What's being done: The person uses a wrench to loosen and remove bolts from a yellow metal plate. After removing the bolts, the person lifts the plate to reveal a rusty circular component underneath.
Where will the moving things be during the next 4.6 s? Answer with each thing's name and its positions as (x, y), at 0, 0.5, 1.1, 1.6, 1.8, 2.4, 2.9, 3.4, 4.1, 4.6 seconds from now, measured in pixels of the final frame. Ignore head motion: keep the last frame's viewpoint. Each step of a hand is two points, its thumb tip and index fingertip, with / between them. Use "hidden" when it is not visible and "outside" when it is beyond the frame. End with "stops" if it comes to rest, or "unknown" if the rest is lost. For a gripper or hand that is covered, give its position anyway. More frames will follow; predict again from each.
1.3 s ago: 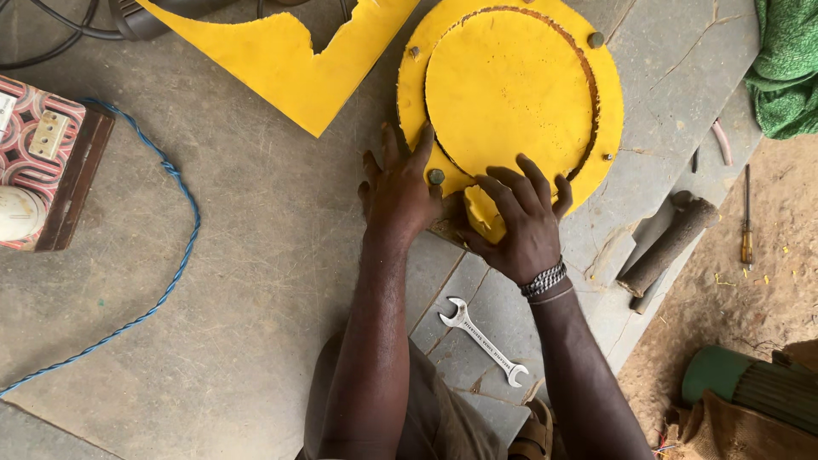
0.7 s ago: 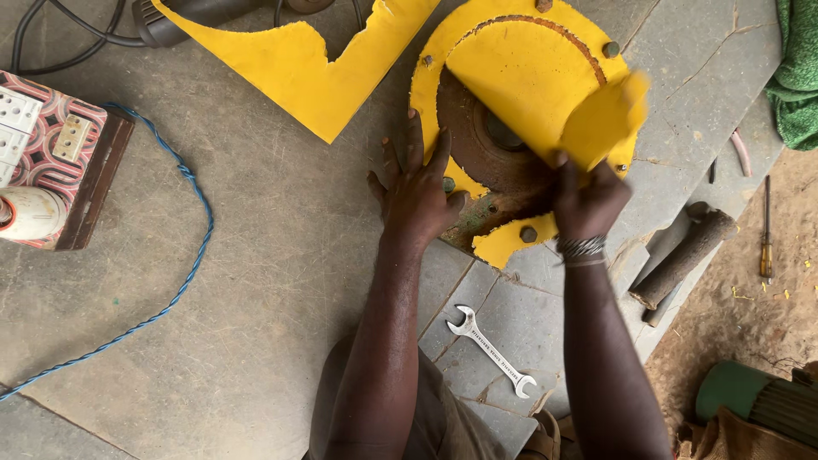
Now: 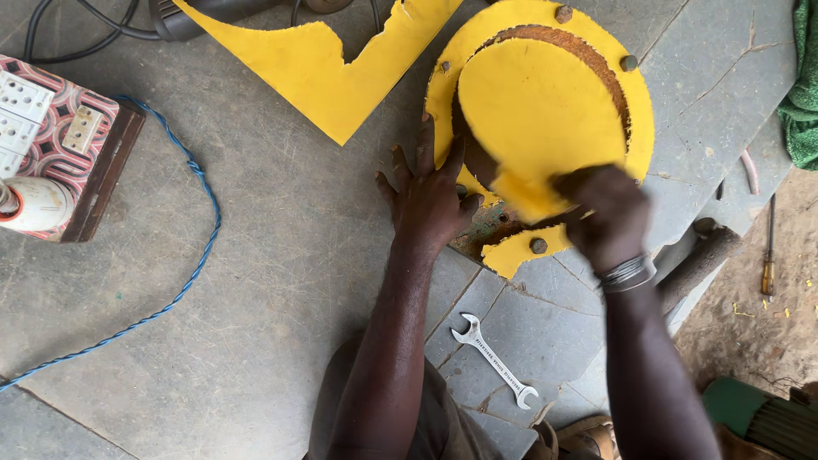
silver open-ended wrench: (495, 362) (495, 362) (499, 367) (534, 128) (521, 83) (495, 106) (491, 103) (522, 92) (532, 78) (585, 126)
round yellow sheet cutout with tab: (539, 118) (530, 138) (526, 136) (529, 127) (521, 124) (522, 127) (522, 130) (521, 127) (516, 127) (516, 134)
left hand: (485, 203)/(460, 135) (462, 162)/(453, 144) (469, 173)/(435, 119) (458, 178)/(436, 117) (460, 181)/(439, 116) (462, 184)/(441, 118) (464, 183)/(441, 118) (463, 184)/(440, 118) (466, 178)/(449, 117) (474, 171)/(439, 120)
right hand: (571, 187)/(565, 185) (524, 315)/(538, 306) (504, 386)/(508, 365) (546, 163)/(541, 120) (520, 119)/(519, 67) (522, 128)/(519, 98) (525, 121)/(529, 78) (524, 119)/(528, 79) (523, 119)/(526, 76) (564, 150)/(576, 114)

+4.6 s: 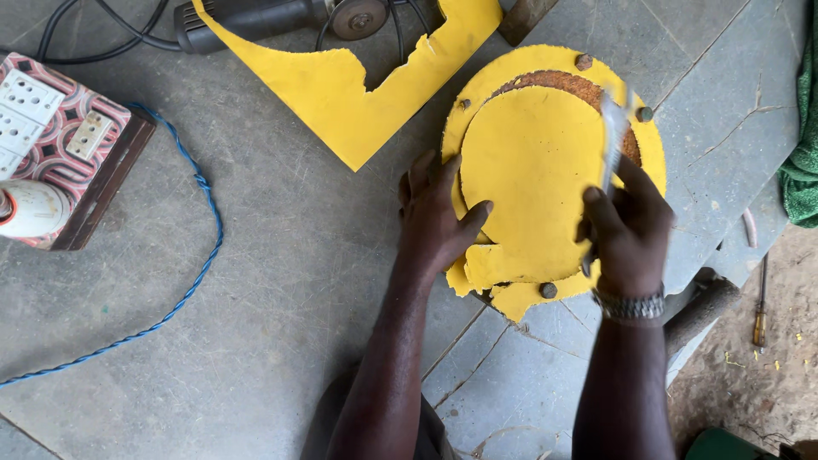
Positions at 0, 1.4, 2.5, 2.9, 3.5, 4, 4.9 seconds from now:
silver open-ended wrench: (607, 176) (623, 328) (612, 336) stops
round yellow sheet cutout with tab: (534, 176) (569, 178) (485, 39) outside outside outside hidden
rusty pump casing with yellow gasket: (553, 175) (553, 175) (553, 175) (553, 175) (526, 175) (546, 327) outside
left hand: (487, 207)/(456, 153) (524, 205)/(499, 136) (313, 179)/(336, 125) (396, 155)/(387, 131) (464, 173)/(436, 152) (511, 247)/(459, 263) outside
right hand: (581, 195)/(594, 161) (612, 325)/(639, 309) (530, 138)/(534, 108) (542, 202)/(549, 178) (626, 194)/(614, 188) (623, 399)/(615, 394) outside

